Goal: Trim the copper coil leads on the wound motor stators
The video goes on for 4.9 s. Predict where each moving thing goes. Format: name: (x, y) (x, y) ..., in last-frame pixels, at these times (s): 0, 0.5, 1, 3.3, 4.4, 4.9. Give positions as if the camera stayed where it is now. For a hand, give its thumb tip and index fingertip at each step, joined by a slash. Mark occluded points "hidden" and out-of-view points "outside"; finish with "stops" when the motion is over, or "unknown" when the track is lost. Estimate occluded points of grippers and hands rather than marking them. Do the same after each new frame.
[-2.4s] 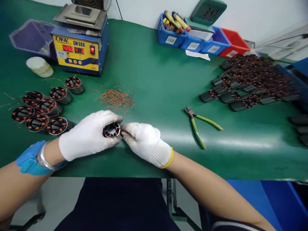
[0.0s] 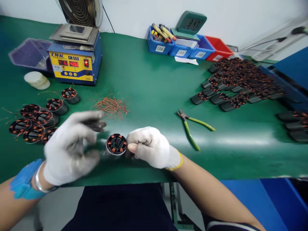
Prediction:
copper-wound motor stator: (116, 144) (113, 141) (111, 136) (113, 147) (106, 138) (105, 133)
right hand: (126, 146)/(132, 155) (123, 146)/(124, 150) (119, 144)/(122, 145) (126, 146)/(127, 156) (155, 131)/(154, 137) (190, 142)/(201, 120)

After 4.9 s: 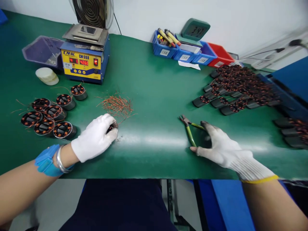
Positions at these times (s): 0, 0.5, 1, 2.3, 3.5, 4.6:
green-handled cutting pliers: (191, 128) (186, 123) (151, 146) (145, 120) (142, 120) (139, 118)
copper-wound motor stator: (112, 129) (112, 129) (112, 128) (127, 130) stops
left hand: (116, 127)/(115, 131) (119, 127)/(115, 133) (120, 125)/(118, 130) (125, 136)/(118, 129) (121, 134)/(122, 126) (113, 123)/(108, 122)
right hand: (192, 143)/(203, 123) (187, 134)/(188, 118) (146, 159)/(133, 143) (131, 137)/(132, 122) (129, 141)/(130, 124) (129, 138)/(131, 124)

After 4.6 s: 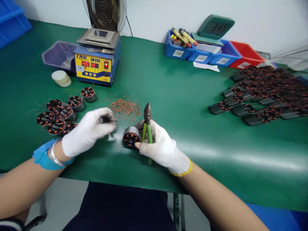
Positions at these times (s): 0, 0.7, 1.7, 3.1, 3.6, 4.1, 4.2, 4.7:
green-handled cutting pliers: (147, 127) (151, 125) (146, 128) (120, 167) (154, 147) (143, 141) (143, 140) (139, 139)
copper-wound motor stator: (131, 137) (134, 132) (130, 136) (116, 147) (118, 146) stops
left hand: (119, 129)/(115, 127) (123, 125)/(118, 126) (119, 115)/(118, 119) (130, 135)/(130, 118) (116, 128)/(115, 104) (121, 137)/(124, 115) stops
right hand: (134, 145)/(138, 130) (137, 138)/(143, 125) (133, 142)/(139, 128) (127, 165)/(114, 157) (146, 150)/(135, 134) (150, 148)/(144, 135) (150, 148)/(145, 136) (143, 145)/(140, 135)

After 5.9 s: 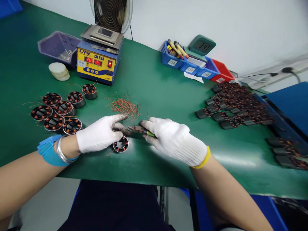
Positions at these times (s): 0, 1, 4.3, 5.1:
green-handled cutting pliers: (143, 131) (135, 129) (187, 135) (187, 135)
copper-wound motor stator: (73, 126) (73, 126) (114, 142) (129, 140)
left hand: (123, 136)/(127, 115) (122, 135)/(127, 115) (114, 151)/(111, 142) (123, 147)/(131, 125)
right hand: (146, 135)/(142, 127) (140, 132)/(138, 126) (168, 155)/(166, 141) (135, 157)/(138, 138)

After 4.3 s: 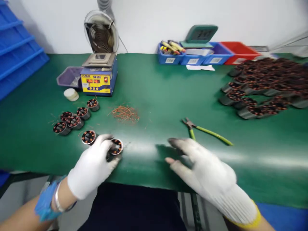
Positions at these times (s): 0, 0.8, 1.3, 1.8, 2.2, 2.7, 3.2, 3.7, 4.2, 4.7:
copper-wound motor stator: (116, 147) (128, 144) (127, 149) (124, 145) (128, 146) (128, 146) (128, 145) (128, 144) (127, 145) (125, 145)
left hand: (114, 155)/(112, 146) (124, 151)/(130, 129) unknown
right hand: (170, 156)/(169, 141) (133, 159)/(136, 141) (135, 161)/(135, 142) (143, 142)/(146, 144) (135, 153)/(138, 135) (135, 146)/(140, 151) (132, 138)/(135, 140) (135, 135)/(143, 139) (137, 140)/(139, 144) (129, 151)/(129, 140)

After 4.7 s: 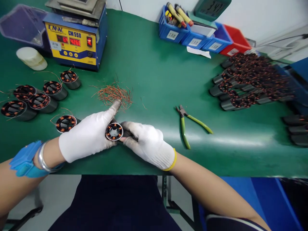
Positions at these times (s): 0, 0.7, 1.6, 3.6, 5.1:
green-handled cutting pliers: (187, 120) (187, 120) (187, 120) (187, 120) (143, 135)
copper-wound motor stator: (115, 132) (117, 135) (118, 135) (117, 137) (108, 120)
left hand: (116, 137)/(119, 101) (117, 135)/(123, 132) (119, 138)/(122, 132) (120, 144)/(129, 132) (114, 119)/(115, 124)
right hand: (119, 139)/(120, 127) (138, 139)/(137, 141) (124, 134)/(130, 141) (130, 141)/(128, 142) (146, 153)/(134, 133)

